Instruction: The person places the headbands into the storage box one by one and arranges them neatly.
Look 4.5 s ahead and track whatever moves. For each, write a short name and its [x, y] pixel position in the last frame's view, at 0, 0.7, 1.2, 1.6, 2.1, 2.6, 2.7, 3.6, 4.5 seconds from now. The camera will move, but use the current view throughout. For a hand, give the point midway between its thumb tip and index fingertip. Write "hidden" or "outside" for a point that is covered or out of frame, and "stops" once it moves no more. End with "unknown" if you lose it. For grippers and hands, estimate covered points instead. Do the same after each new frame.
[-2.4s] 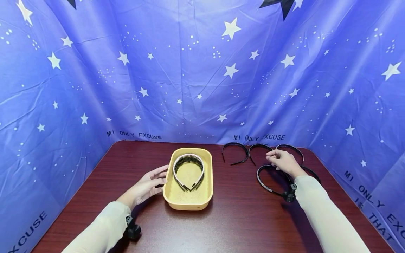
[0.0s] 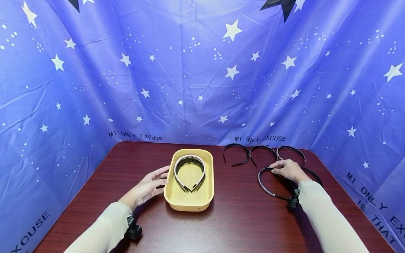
black headband with silver decoration: [275, 183] [271, 184] [265, 181] [262, 181] [252, 178] [243, 175] [241, 174] [225, 172] [206, 171]
right hand: [275, 171] [276, 169] [273, 166] [270, 166] [261, 164] [253, 162] [250, 162] [235, 161] [218, 161]

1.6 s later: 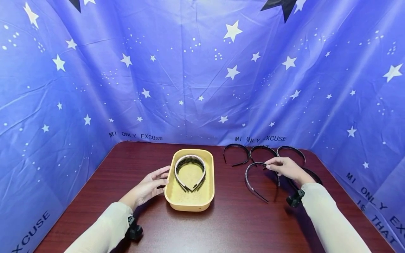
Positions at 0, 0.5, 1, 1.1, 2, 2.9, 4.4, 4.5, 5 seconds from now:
black headband with silver decoration: [262, 181] [253, 178] [244, 175] [241, 174] [225, 171] [207, 171] [191, 171] stops
right hand: [270, 166] [261, 164] [253, 162] [251, 162] [236, 161] [219, 161] [204, 158] stops

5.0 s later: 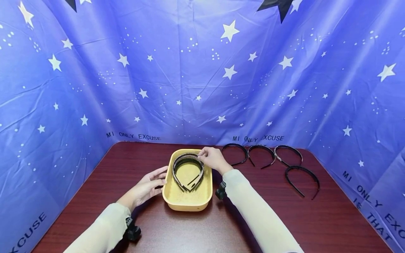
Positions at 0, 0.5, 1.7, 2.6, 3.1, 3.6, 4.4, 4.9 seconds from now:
right hand: [201, 158] [201, 158] [201, 158] [204, 156] [216, 157] [241, 156] [280, 156] [300, 160]

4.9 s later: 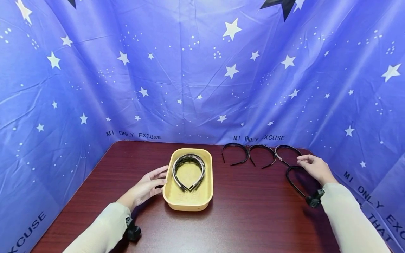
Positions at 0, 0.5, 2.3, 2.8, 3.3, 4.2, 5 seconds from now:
black toothed headband: [303, 181] [303, 181] [298, 182] [297, 182] [295, 180] [271, 171] [239, 168]
right hand: [301, 160] [316, 168] [312, 174] [313, 174] [309, 173] [285, 163] [252, 158]

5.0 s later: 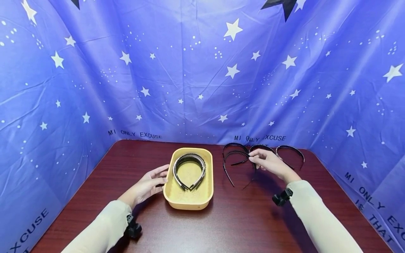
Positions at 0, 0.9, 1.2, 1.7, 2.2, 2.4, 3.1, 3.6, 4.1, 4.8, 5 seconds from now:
black toothed headband: [240, 168] [209, 170] [198, 173] [191, 180] [189, 184] stops
right hand: [253, 158] [223, 159] [213, 160] [206, 166] [202, 171] [201, 172] [207, 168] [222, 160] [240, 152] [250, 158] [251, 158]

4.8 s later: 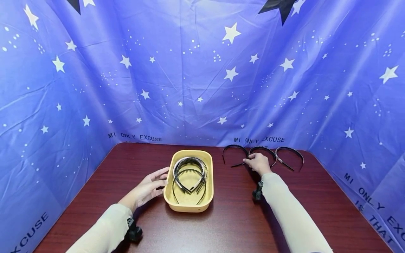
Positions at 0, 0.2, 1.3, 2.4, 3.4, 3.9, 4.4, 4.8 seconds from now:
thin black toothed headband: [235, 156] [236, 156] [235, 159] [236, 163] [233, 155] [227, 154] [216, 157] [209, 162]
right hand: [250, 159] [250, 159] [251, 160] [253, 158] [250, 150] [244, 149] [233, 150] [226, 154]

